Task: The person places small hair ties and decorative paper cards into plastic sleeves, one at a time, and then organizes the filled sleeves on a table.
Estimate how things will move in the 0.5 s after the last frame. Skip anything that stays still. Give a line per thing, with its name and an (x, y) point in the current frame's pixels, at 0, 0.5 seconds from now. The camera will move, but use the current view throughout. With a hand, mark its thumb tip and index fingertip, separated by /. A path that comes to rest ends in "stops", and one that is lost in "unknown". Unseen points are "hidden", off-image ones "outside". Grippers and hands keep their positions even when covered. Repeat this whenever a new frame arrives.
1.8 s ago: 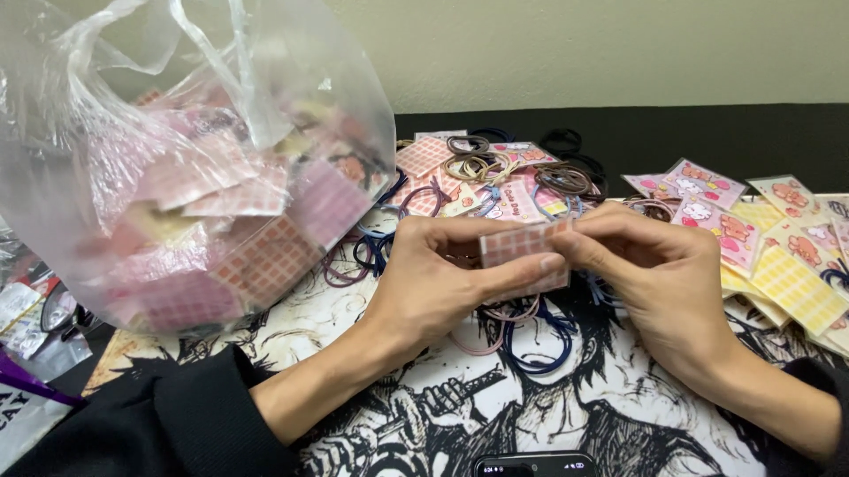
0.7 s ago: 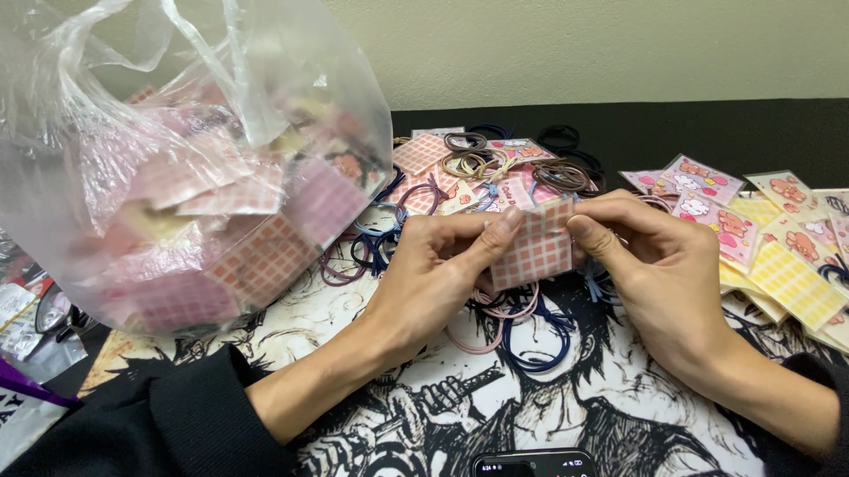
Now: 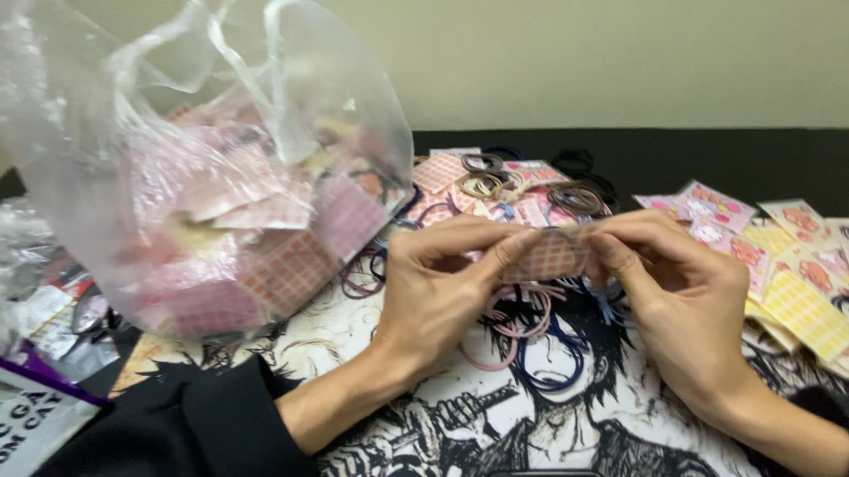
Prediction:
pink checkered plastic sleeve: (547, 254) (459, 99)
left hand: (528, 245)/(532, 225) (391, 99)/(398, 31)
right hand: (596, 241)/(584, 239) (522, 72)/(505, 74)

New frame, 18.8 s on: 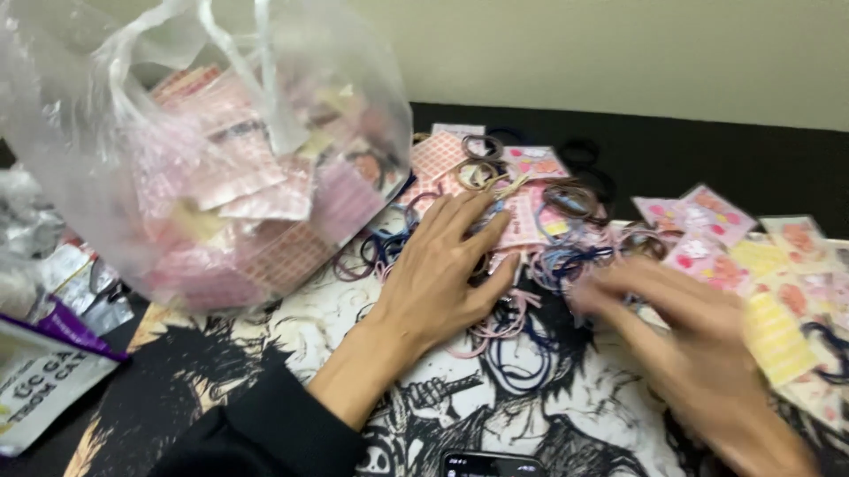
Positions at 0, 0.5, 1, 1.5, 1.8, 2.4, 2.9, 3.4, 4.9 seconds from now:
pink checkered plastic sleeve: (521, 219) (521, 219) (521, 219) (532, 199) (538, 194) (528, 189) (568, 170) (578, 182) (543, 206)
light blue hair tie: hidden hidden hidden hidden hidden hidden (572, 192) (617, 189) (611, 218)
left hand: (517, 259)/(513, 209) (510, 254)/(511, 222) (511, 258)/(516, 225) (523, 227)/(522, 215) (529, 226)/(526, 208) (525, 212)/(529, 178) (538, 210)/(534, 182) (539, 216)/(543, 191) (549, 229)/(546, 195)
right hand: (582, 314)/(580, 301) (531, 252)/(521, 217) (535, 245)/(531, 217) (542, 238)/(548, 195) (551, 224)/(556, 181) (554, 219)/(561, 180) (574, 193)/(582, 191) (635, 179)/(643, 177) (568, 217)/(590, 198)

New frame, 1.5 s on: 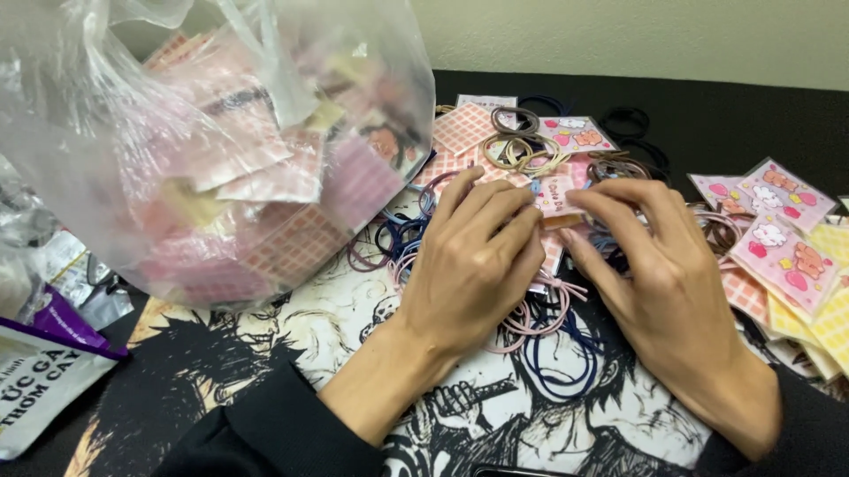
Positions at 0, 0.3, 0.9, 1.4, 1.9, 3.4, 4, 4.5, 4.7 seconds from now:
pink checkered plastic sleeve: (557, 195) (564, 188) (552, 183) (606, 159) (619, 174) (570, 203) (589, 201) (599, 198) (592, 227)
light blue hair tie: hidden hidden hidden (607, 186) (668, 183) (656, 218) (660, 233) (690, 229) (675, 241)
left hand: (545, 228)/(545, 214) (553, 227)/(550, 205) (548, 210)/(555, 170) (565, 209)/(562, 176) (568, 218)/(572, 187) (578, 233)/(576, 191) (578, 225)/(590, 199) (584, 235)/(580, 205) (593, 238)/(595, 209)
right hand: (568, 241)/(577, 189) (579, 224)/(586, 172) (583, 218)/(593, 171) (610, 187)/(619, 184) (695, 171)/(703, 168) (601, 216)/(630, 194) (599, 219)/(615, 201) (622, 197)/(639, 188) (617, 205)/(633, 186)

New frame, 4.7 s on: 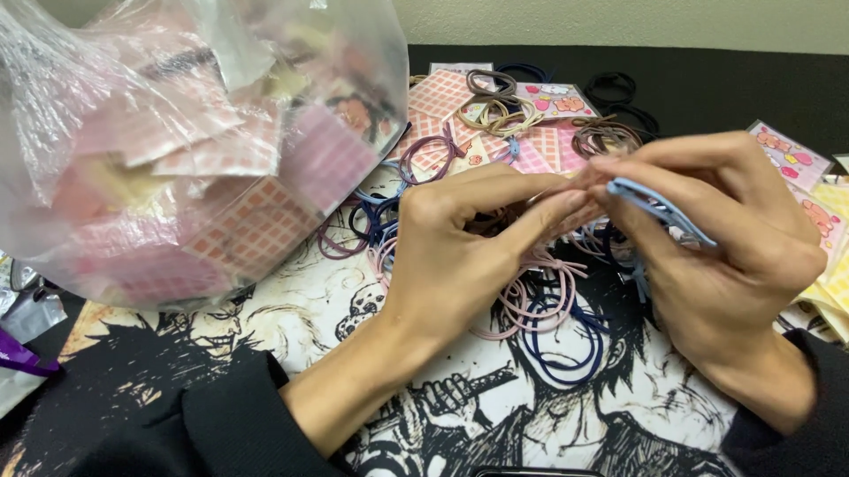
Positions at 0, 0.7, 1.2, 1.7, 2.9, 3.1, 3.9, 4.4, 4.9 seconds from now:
pink checkered plastic sleeve: (573, 201) (570, 223) (553, 195) (537, 198) (558, 224) (539, 203) (506, 179) (525, 205) (530, 209)
light blue hair tie: (661, 211) (644, 190) (660, 197) (637, 202) (655, 197) (682, 182) (672, 235) (642, 193) (631, 191)
left hand: (576, 211)/(576, 179) (598, 224)/(589, 187) (572, 202)/(572, 167) (569, 186)/(574, 178) (570, 211)/(573, 194) (560, 209)/(564, 195) (549, 184)/(547, 163) (560, 204)/(566, 168) (572, 213)/(573, 165)
right hand: (598, 177)/(613, 155) (583, 186)/(592, 179) (596, 165)/(609, 143) (581, 189)/(585, 177) (588, 175)/(596, 179) (621, 156)/(618, 193) (607, 198)/(615, 174) (581, 183)/(600, 173) (597, 169)/(603, 164)

